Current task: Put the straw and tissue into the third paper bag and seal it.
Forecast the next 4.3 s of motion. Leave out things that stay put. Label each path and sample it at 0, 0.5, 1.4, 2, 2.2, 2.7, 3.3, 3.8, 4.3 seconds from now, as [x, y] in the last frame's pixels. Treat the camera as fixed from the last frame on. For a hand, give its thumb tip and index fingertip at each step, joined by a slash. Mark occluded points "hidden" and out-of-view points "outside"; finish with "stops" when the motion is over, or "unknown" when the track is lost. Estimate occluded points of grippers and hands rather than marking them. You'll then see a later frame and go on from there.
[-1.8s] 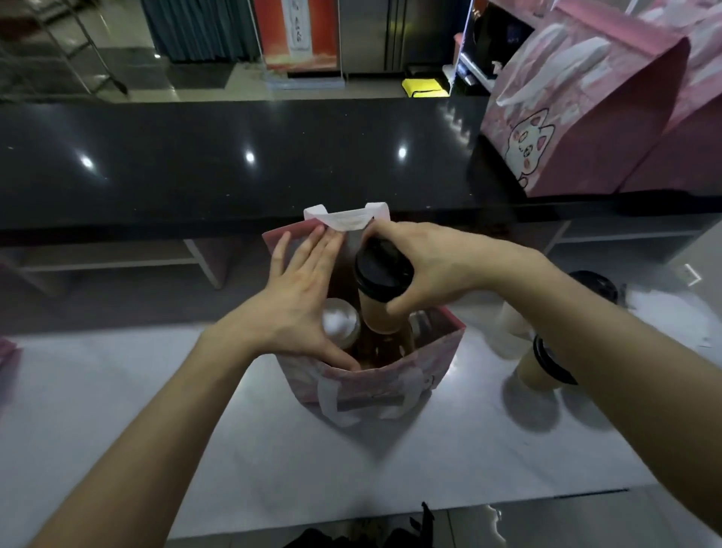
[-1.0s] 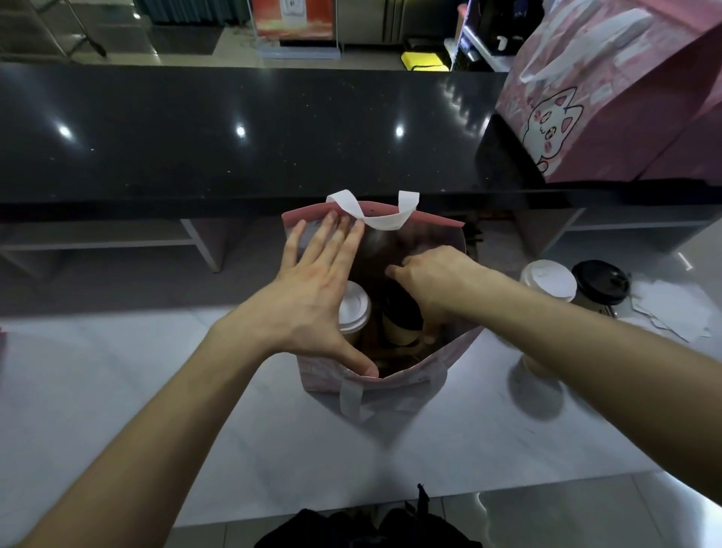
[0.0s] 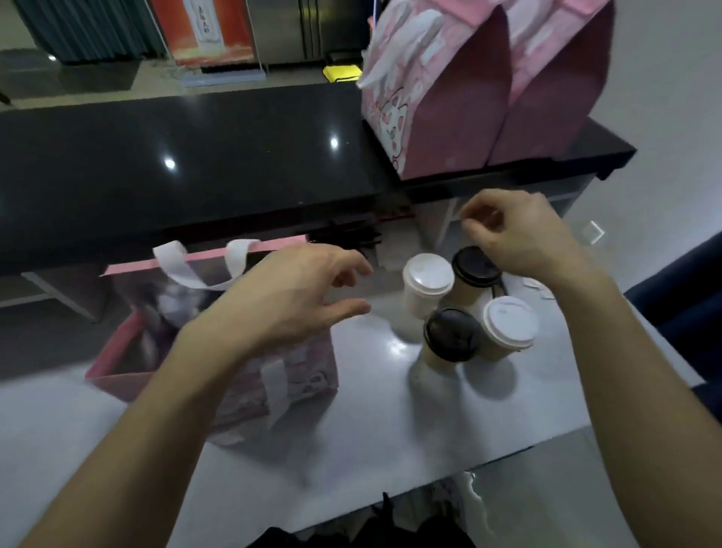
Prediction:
pair of wrapped black straws: hidden [508, 309] [470, 247] [474, 248] [501, 241] [488, 234] [526, 207] [489, 193] [490, 188]
white tissue: [565, 275] [565, 275] [565, 275] [565, 275] [565, 275] [544, 273] [580, 225] [550, 224] [553, 225]
white tissue: hidden hidden hidden hidden hidden hidden [604, 262] [532, 267] [588, 235]
left hand: [376, 300]/[375, 266] [492, 277]/[480, 263] [525, 230]/[519, 245] [535, 228]/[529, 240] [554, 233]/[551, 245] [527, 231]/[540, 225] [602, 229]/[591, 208] [549, 214]/[547, 211] [550, 213]/[549, 208]
right hand: [469, 223]/[462, 220] [516, 313]/[526, 322] [519, 262]/[521, 275] [537, 235]/[537, 240] [556, 224]/[552, 229] [556, 292]/[554, 291] [611, 230]/[604, 234] [541, 275]/[543, 268] [588, 236]/[597, 233]

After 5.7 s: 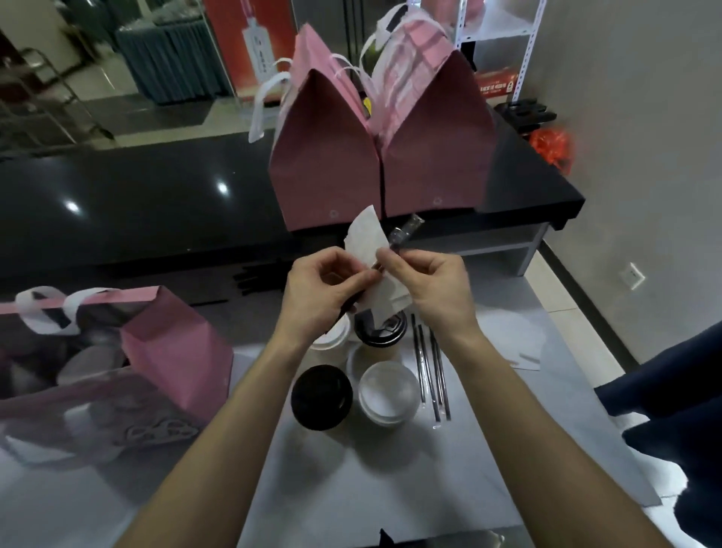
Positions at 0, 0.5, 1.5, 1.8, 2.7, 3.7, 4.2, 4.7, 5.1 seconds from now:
pink bag with white handles: [107, 373] [141, 384] outside [29, 402] [81, 392] [96, 397] [100, 402] [79, 408] [50, 407]
pair of wrapped black straws: [386, 251] [84, 244] hidden hidden hidden hidden hidden hidden hidden
white tissue: [375, 260] outside hidden hidden hidden hidden hidden hidden hidden
white tissue: [381, 277] [71, 246] hidden hidden hidden hidden hidden hidden hidden
left hand: [376, 273]/[361, 279] [50, 300]/[45, 298] outside outside [27, 381]/[20, 301] [58, 348]/[58, 341] [53, 364]/[54, 354] [86, 360]/[90, 346] [36, 357]/[72, 329]
right hand: [382, 253]/[379, 262] [84, 207]/[77, 200] [15, 370]/[64, 337] [119, 408]/[157, 348] [167, 349]/[164, 320] [152, 346]/[163, 334] [165, 347]/[185, 341] [100, 355]/[106, 348] [56, 340]/[112, 315]

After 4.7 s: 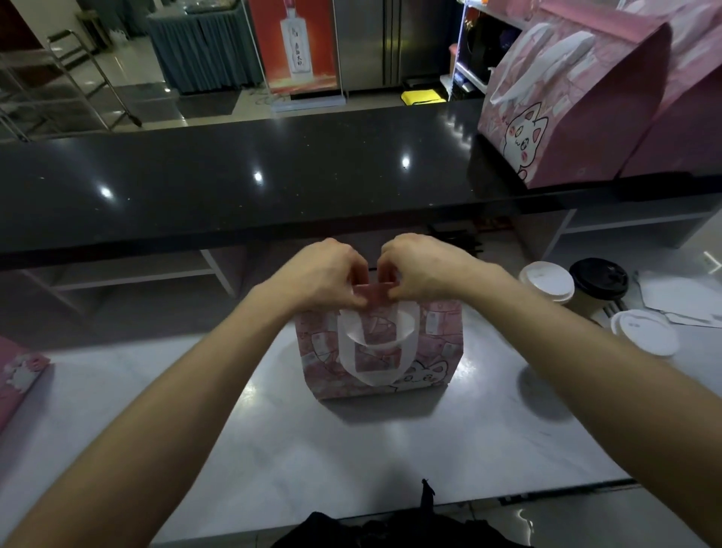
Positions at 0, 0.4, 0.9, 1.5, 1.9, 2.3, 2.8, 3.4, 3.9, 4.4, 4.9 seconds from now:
pink bag with white handles: [380, 341] [379, 335] [376, 339] [381, 338] [386, 340] [388, 353] [383, 342] [397, 300] [457, 122] [464, 127] [474, 114]
left hand: [374, 300]/[364, 288] [357, 290]/[350, 272] [304, 296]/[312, 288] [335, 376]/[312, 372] [366, 409]/[348, 414] [341, 411]/[330, 424] [378, 456]/[327, 354] [401, 423]/[358, 300] [471, 220]/[410, 112] [482, 188]/[426, 115] [497, 172]/[437, 106]
right hand: [382, 296]/[386, 290] [394, 271]/[399, 258] [441, 293]/[443, 291] [446, 377]/[437, 353] [451, 378]/[457, 381] [458, 396]/[466, 411] [403, 447]/[449, 349] [406, 418]/[459, 310] [476, 212]/[522, 118] [488, 287]/[491, 249] [484, 308]/[486, 281]

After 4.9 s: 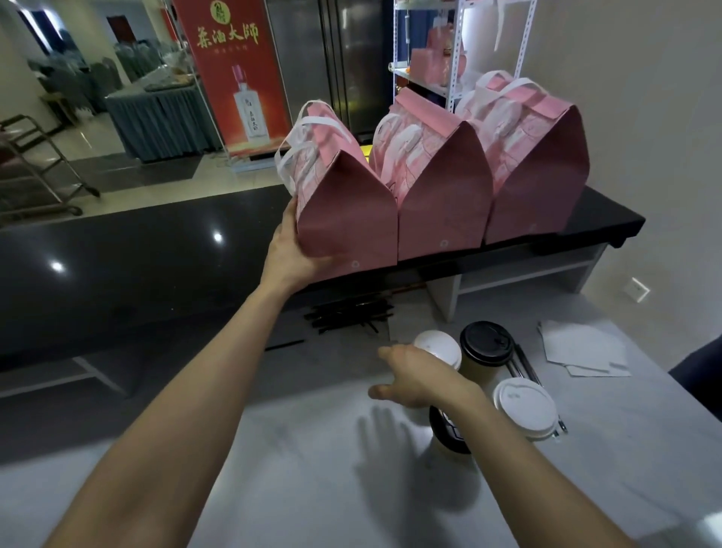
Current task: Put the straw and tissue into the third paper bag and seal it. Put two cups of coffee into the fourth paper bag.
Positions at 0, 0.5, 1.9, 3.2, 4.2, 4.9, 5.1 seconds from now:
pink bag with white handles: outside outside outside outside [332, 417] [307, 426] [315, 422]
white coffee cup with white lid: [438, 350] [438, 350] [438, 350] [438, 350] [430, 366] [401, 299] [376, 267]
left hand: [356, 256]/[299, 195] [238, 368]/[231, 340] outside outside [253, 339]/[258, 335] [247, 370]/[205, 348] [242, 414]/[222, 380]
right hand: [372, 389]/[381, 355] [322, 407]/[328, 368] outside outside [415, 401]/[428, 347] [377, 311]/[404, 268] [348, 256]/[378, 218]

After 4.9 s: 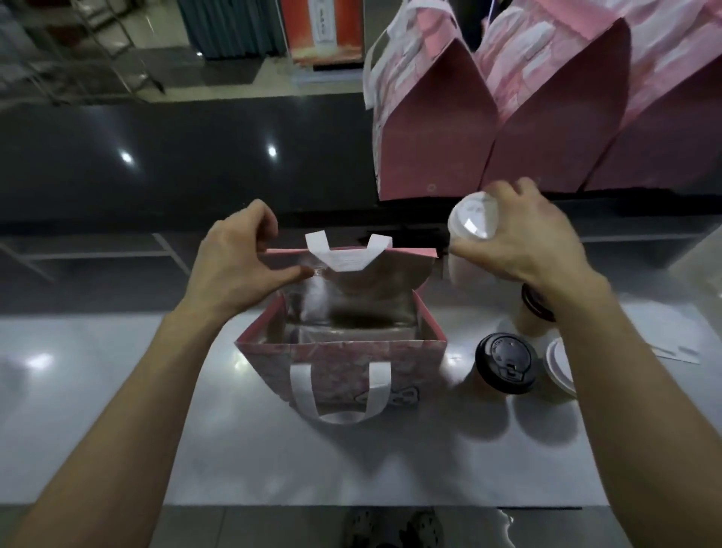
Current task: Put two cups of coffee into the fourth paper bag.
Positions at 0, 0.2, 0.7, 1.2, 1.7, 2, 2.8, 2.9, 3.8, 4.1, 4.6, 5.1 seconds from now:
white coffee cup with white lid: [472, 235] [457, 190] [326, 324] [317, 343] [312, 322] stops
brown coffee cup with black lid: [502, 367] [502, 367] [502, 367] [502, 367] [502, 367] [502, 367] [425, 233] [395, 257] [368, 314] [371, 324] [366, 328] [364, 322]
left hand: [314, 272]/[277, 242] [306, 309]/[290, 276] [303, 372]/[290, 251] [295, 402]/[283, 259] [288, 321]/[287, 268] [366, 286]/[367, 270] [325, 300]/[329, 280] [319, 317]/[328, 267] [316, 363]/[320, 232] [320, 363]/[324, 234] [322, 364]/[324, 237] [326, 299]/[332, 267]
right hand: [451, 239]/[487, 199] [452, 164]/[487, 128] [320, 353]/[327, 292] [329, 359]/[302, 314] [312, 323]/[314, 300] [464, 279]/[434, 275] [422, 206]/[438, 167] [382, 224]/[405, 197] [379, 322]/[358, 271] [378, 331]/[362, 284] [379, 334]/[357, 284] [364, 305]/[367, 271]

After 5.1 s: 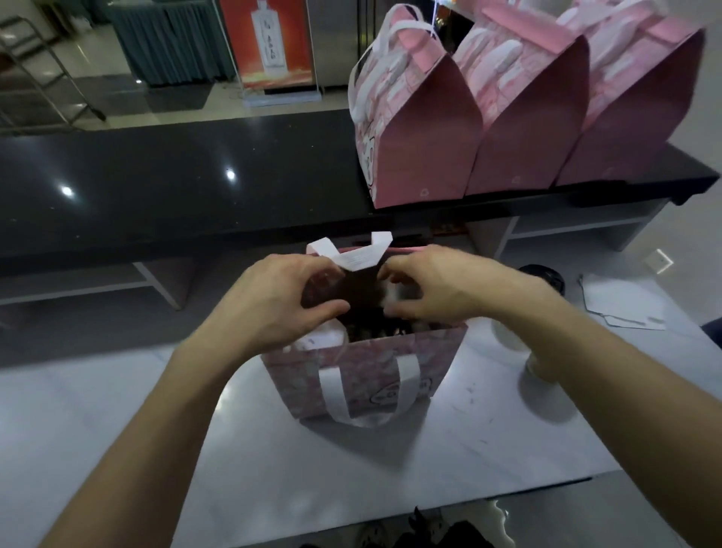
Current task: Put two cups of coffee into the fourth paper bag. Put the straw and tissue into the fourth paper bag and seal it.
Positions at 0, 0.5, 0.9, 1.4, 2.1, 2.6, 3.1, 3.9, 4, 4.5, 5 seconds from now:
pair of wrapped black straws: hidden [592, 323] [574, 323] [611, 294] [631, 260] [627, 252] [653, 231] [626, 218] [627, 219] [639, 219] [665, 211]
white tissue: [623, 298] [623, 298] [623, 298] [623, 298] [606, 296] [589, 296] [631, 276] [606, 261] [606, 262] [614, 261] [641, 256]
white tissue: hidden hidden hidden hidden hidden hidden [669, 306] [632, 284] [620, 293] [633, 294] outside
left hand: [349, 306]/[347, 274] [535, 285]/[520, 263] [567, 299]/[550, 284] [621, 273]/[600, 265] [629, 260]/[615, 263] [618, 248]/[617, 253] [646, 253]/[639, 249] [615, 241]/[606, 244] [614, 243]/[609, 245] [629, 242]/[617, 244] [651, 240]/[647, 237]
right hand: [383, 308]/[378, 275] [588, 287]/[587, 281] [581, 342]/[594, 344] [609, 316]/[617, 319] [635, 302]/[630, 301] [613, 303]/[606, 303] [677, 258]/[664, 263] [628, 277]/[621, 276] [619, 290]/[611, 284] [641, 324]/[642, 330] outside/[717, 246]

